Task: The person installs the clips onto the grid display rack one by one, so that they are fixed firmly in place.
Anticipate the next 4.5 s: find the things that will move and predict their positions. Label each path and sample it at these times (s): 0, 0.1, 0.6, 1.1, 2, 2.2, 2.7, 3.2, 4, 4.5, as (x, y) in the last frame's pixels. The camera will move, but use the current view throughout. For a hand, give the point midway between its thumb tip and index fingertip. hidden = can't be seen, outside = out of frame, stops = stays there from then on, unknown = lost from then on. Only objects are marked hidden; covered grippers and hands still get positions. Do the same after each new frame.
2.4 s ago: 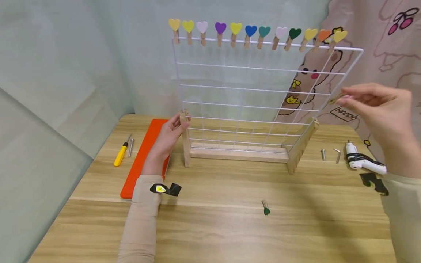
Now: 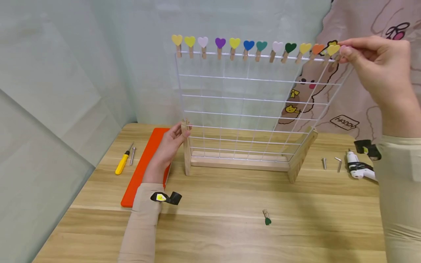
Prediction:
dark green heart wooden clip: (266, 218) (266, 218) (266, 218) (266, 218) (266, 214) (268, 218) (283, 180) (342, 86) (361, 51) (357, 54)
right hand: (336, 46) (337, 47) (324, 104) (267, 200) (258, 216) (261, 222) (278, 183) (343, 84) (366, 43) (356, 47)

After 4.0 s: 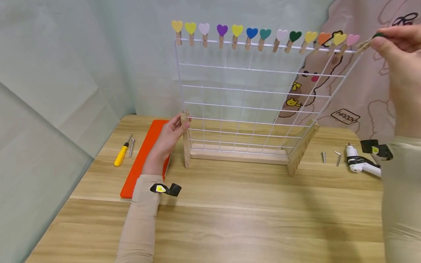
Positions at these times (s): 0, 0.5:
right hand: (376, 33) (364, 37)

